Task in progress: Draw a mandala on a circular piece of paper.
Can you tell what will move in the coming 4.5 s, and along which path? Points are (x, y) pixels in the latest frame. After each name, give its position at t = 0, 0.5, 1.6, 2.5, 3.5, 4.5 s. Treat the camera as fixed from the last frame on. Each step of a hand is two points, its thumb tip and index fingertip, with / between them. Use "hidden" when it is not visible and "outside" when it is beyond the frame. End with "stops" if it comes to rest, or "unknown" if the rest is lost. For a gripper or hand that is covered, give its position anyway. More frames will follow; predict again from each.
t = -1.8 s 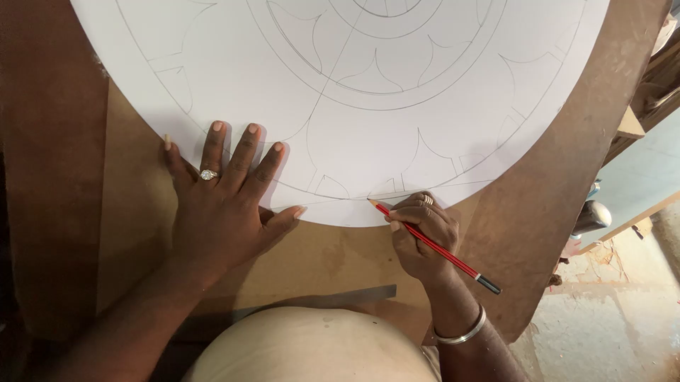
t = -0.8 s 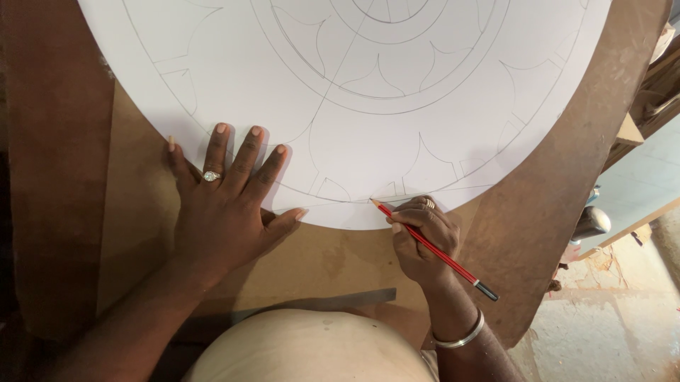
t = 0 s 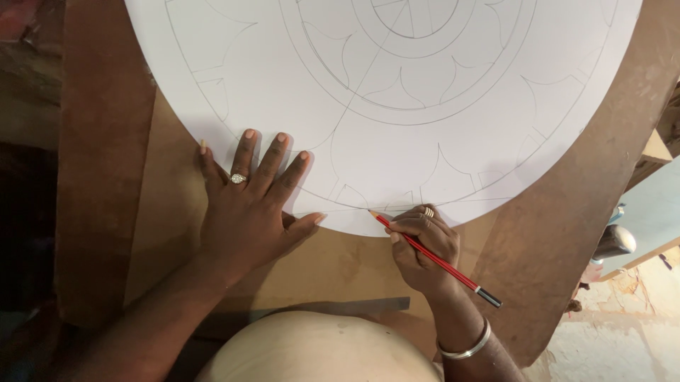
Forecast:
red pencil: (435, 258) (431, 258) (425, 235) (397, 222) (396, 214) (398, 210)
left hand: (320, 220)/(305, 159) (319, 220)/(304, 158) (316, 226)/(301, 163) (308, 236)/(295, 179) (145, 172)/(85, 125) (128, 159)/(78, 120)
right hand: (394, 231)/(396, 228) (390, 228)/(394, 228) (406, 226)/(406, 212) (383, 231)/(387, 214) stops

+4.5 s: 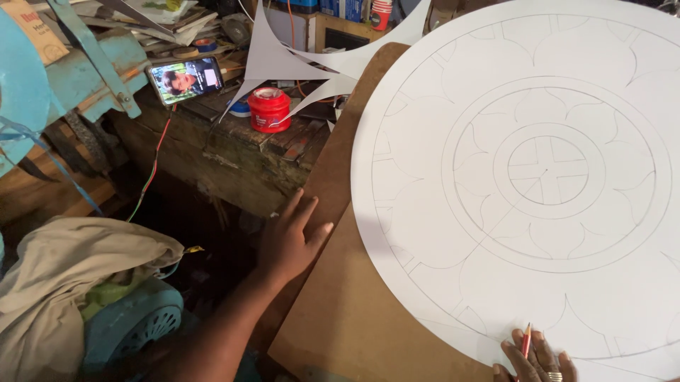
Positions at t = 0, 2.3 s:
left hand: (329, 228)/(314, 199) (319, 91)/(318, 94)
right hand: (502, 361)/(510, 345) (518, 354)/(512, 341)

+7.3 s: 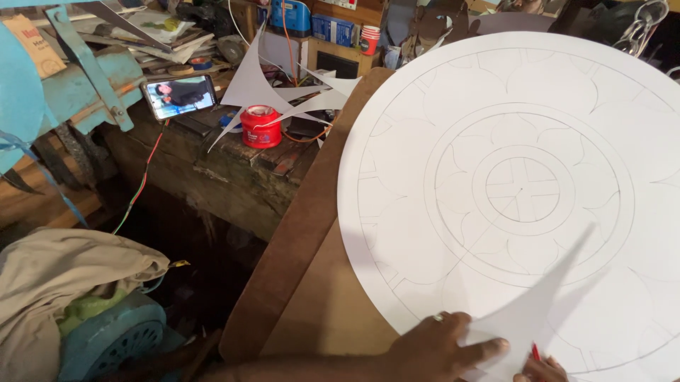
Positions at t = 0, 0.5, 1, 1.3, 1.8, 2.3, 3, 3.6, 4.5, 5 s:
red pencil: (535, 354) (551, 366) (561, 372) (568, 376) outside outside outside outside outside outside
large round white paper with mandala sketch: (521, 202) (521, 202) (523, 200) (524, 199) (528, 201) (525, 264) stops
pointed curved white paper offcut: (521, 318) (459, 294) (455, 289) (451, 278) (449, 272) (449, 275) (449, 272) (448, 272) (487, 275) (493, 280)
left hand: outside/(505, 354) (433, 352)/(449, 315) (437, 351)/(450, 310) (443, 346)/(449, 297) (435, 330)/(442, 292) (434, 330)/(441, 294) (430, 325)/(441, 291) (429, 326)/(441, 291) (464, 331)/(476, 297) (468, 335)/(481, 302)
right hand: (535, 366)/(540, 353) (557, 355)/(539, 344) unknown

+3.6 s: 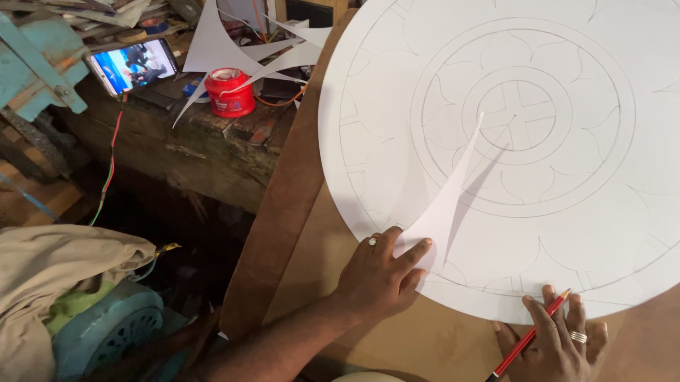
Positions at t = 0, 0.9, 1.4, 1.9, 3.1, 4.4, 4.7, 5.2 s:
red pencil: (528, 336) (538, 346) (537, 345) (537, 344) (549, 358) (533, 359) stops
pointed curved white paper offcut: (435, 221) (475, 218) (481, 222) (488, 228) stops
left hand: (420, 276)/(429, 241) (455, 276)/(465, 242) (460, 280)/(470, 246) (465, 284)/(477, 247) stops
right hand: (498, 327)/(530, 306) (507, 332)/(539, 308) (506, 330)/(537, 307) (505, 328)/(537, 306) (522, 320)/(522, 304) (495, 310)/(494, 307) stops

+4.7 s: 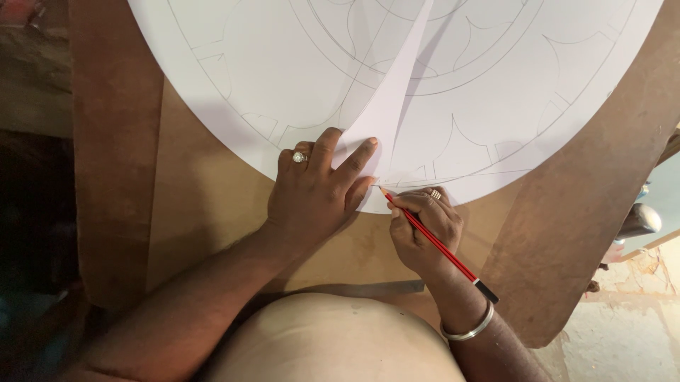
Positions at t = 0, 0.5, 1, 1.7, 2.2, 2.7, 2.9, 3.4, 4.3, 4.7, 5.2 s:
red pencil: (438, 243) (439, 245) (439, 244) (446, 247) (444, 245) (442, 245) (441, 244) (441, 245) (454, 245) (449, 248) (448, 250)
right hand: (397, 205)/(397, 202) (396, 207)/(396, 204) (397, 206)/(396, 203) (410, 206)/(407, 203) (407, 205)/(405, 200) (406, 204)/(404, 199) (405, 204)/(404, 200) (407, 206)/(404, 201) (415, 207)/(412, 203) (416, 203)/(417, 195) (412, 205)/(413, 199)

